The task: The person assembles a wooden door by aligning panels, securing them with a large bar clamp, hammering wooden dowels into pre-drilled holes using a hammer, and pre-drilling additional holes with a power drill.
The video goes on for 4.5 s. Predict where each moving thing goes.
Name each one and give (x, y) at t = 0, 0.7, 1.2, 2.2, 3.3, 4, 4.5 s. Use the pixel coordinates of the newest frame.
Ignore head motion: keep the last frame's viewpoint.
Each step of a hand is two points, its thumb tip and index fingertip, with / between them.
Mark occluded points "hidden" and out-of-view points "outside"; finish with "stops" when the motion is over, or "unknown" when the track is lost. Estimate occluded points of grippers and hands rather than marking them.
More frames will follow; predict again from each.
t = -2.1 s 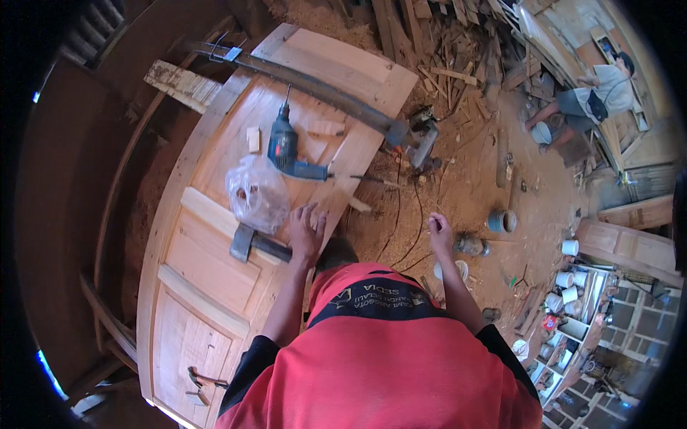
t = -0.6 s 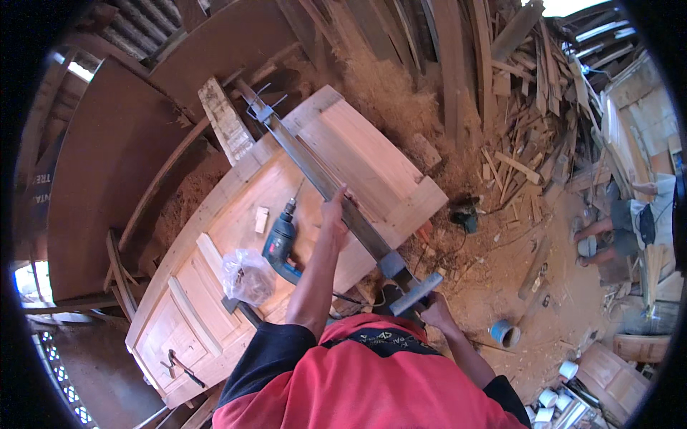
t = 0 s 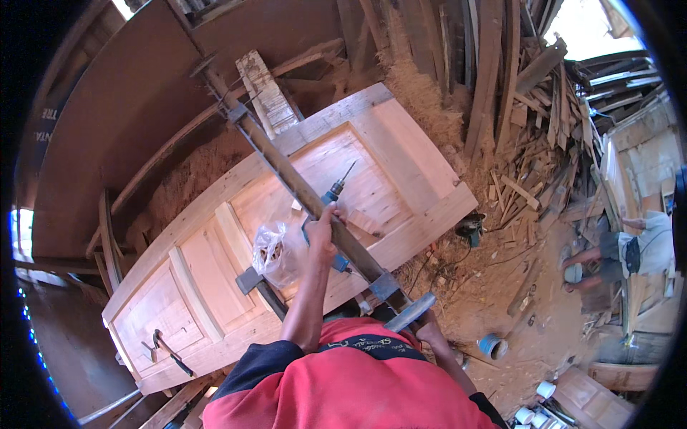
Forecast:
long steel bar clamp: (299, 190) (236, 261) (224, 284) (245, 265) (235, 271) stops
left hand: (334, 205)/(333, 211) (251, 259)/(253, 262) (237, 284)/(241, 288) (233, 337)/(231, 325) (252, 320)/(261, 307) (253, 320)/(261, 306) (254, 324)/(260, 311)
right hand: (401, 324)/(405, 312) (332, 357)/(332, 352) (294, 385)/(297, 379) (325, 373)/(316, 368) (315, 378)/(305, 370) (341, 368)/(334, 358) (315, 384)/(317, 379)

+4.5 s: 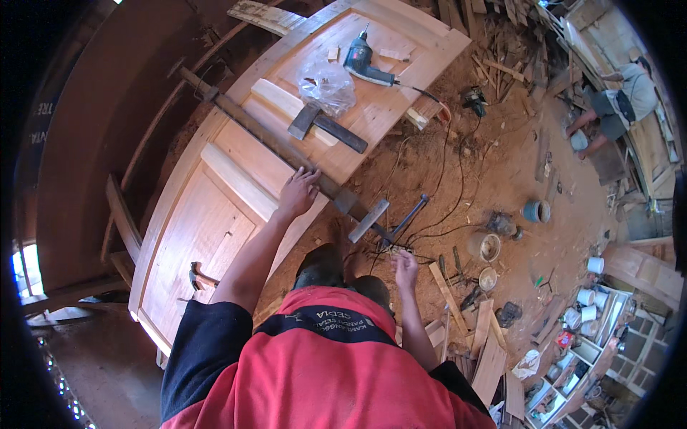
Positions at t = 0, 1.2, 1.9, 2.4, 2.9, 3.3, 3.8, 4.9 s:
long steel bar clamp: (279, 147) (256, 130) (256, 130) (256, 130) (254, 126) (257, 127) hidden (255, 131)
small pale wooden block: (333, 53) (273, 56) (214, 118) (214, 116) (215, 113) (219, 118) (221, 123) (213, 113)
left hand: (316, 187)/(319, 169) (279, 68)/(274, 63) (217, 125)/(220, 122) (225, 118)/(226, 119) (222, 115)/(225, 120) (226, 121)/(228, 126) (227, 124)/(229, 128) (220, 116)/(224, 120)
right hand: (397, 258)/(396, 254) (384, 241)/(386, 241) (403, 163)/(405, 158) (298, 148)/(294, 142) (267, 149)/(269, 123) (273, 153)/(275, 125) unknown

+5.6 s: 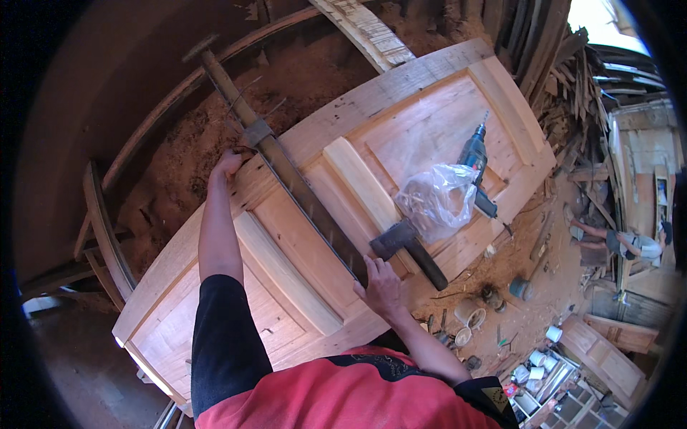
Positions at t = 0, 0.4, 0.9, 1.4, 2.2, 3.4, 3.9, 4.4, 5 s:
long steel bar clamp: (309, 204) (308, 202) (308, 203) (305, 203) (333, 230) (333, 230) (333, 230) (333, 230) (335, 238)
flat reddish wooden block: hidden hidden hidden hidden (487, 170) (372, 356) (364, 316) (367, 308) (364, 305)
left hand: (252, 154)/(253, 152) (252, 155)/(253, 150) (253, 152)/(252, 151) (246, 151)/(249, 149) (307, 277)/(299, 266) (355, 364)/(360, 364) (375, 329)/(382, 308) (377, 323)/(384, 302) (382, 318)/(386, 304)
right hand: (357, 283)/(368, 256) (357, 281)/(368, 253) (356, 280)/(368, 253) (359, 285)/(370, 258) (492, 170)/(497, 152) (377, 363)/(372, 356) (368, 315)/(365, 314) (377, 308)/(374, 300) (374, 304)/(377, 299)

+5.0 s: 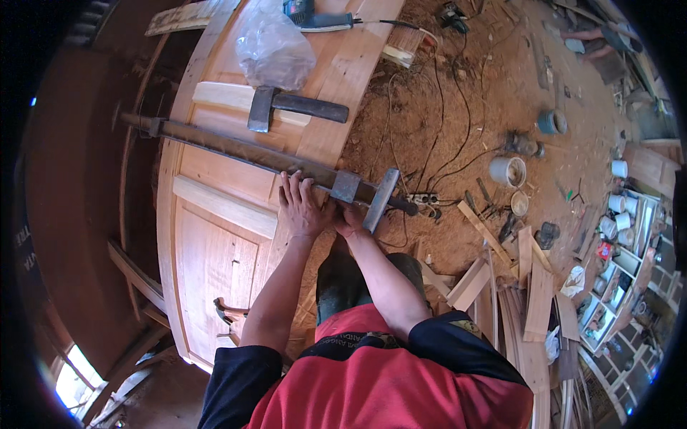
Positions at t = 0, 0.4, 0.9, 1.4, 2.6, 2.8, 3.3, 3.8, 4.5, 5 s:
right hand: (336, 195)/(337, 188) (336, 195)/(335, 188) (337, 195)/(334, 189) (364, 212)/(362, 209) (403, 228)/(397, 218) (417, 243)/(408, 230) (399, 251)/(391, 242) (427, 173)/(420, 164) (411, 231)/(396, 242) (395, 245)/(405, 241)

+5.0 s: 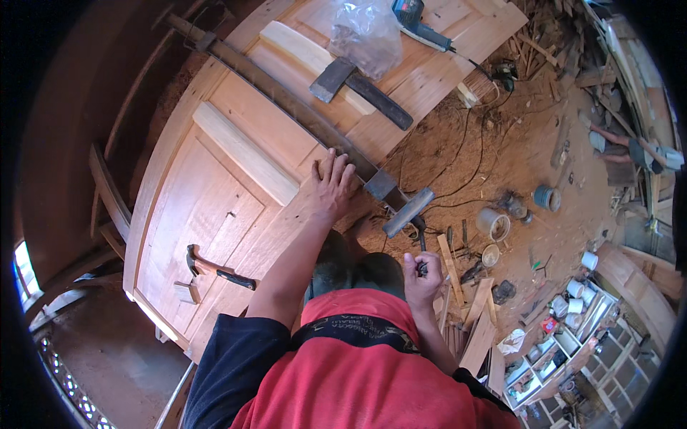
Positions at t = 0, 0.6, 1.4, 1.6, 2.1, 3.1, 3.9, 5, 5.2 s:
left hand: (356, 190)/(352, 166) (357, 191)/(351, 170) (360, 194)/(353, 170) (362, 194)/(353, 170) (363, 193)/(358, 169) (350, 190)/(350, 169) (349, 187)/(347, 168) (293, 135)/(284, 116) (205, 69)/(200, 69)
right hand: (408, 255)/(417, 254) (453, 172)/(455, 181) (418, 220)/(411, 214) (416, 218)/(410, 216) (410, 224)/(408, 223) (459, 173)/(445, 176) (456, 210)/(458, 202) (391, 170)/(393, 173) (399, 176)/(397, 176)

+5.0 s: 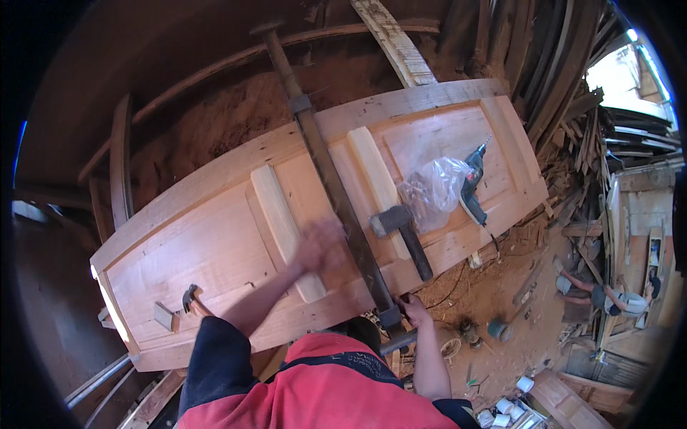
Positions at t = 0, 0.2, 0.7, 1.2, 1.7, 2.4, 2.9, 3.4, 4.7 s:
long steel bar clamp: (340, 202) (340, 202) (333, 201) (333, 199) (335, 194) (332, 189) (331, 187) (330, 185) (347, 219)
left hand: (335, 244)/(335, 224) (279, 124)/(273, 118) (284, 127)/(289, 128) (287, 124)/(286, 126) (286, 125)/(290, 126) (288, 127)/(289, 127) (289, 127)/(289, 128) (290, 127)/(287, 130) (360, 327)/(357, 318)
right hand: (393, 297)/(393, 298) (397, 303)/(395, 301) (406, 290)/(400, 287) (409, 320)/(421, 316) (378, 319)/(397, 309) (355, 271)/(375, 248) (348, 251)/(365, 227) (348, 251)/(364, 231) (383, 303)/(382, 293)

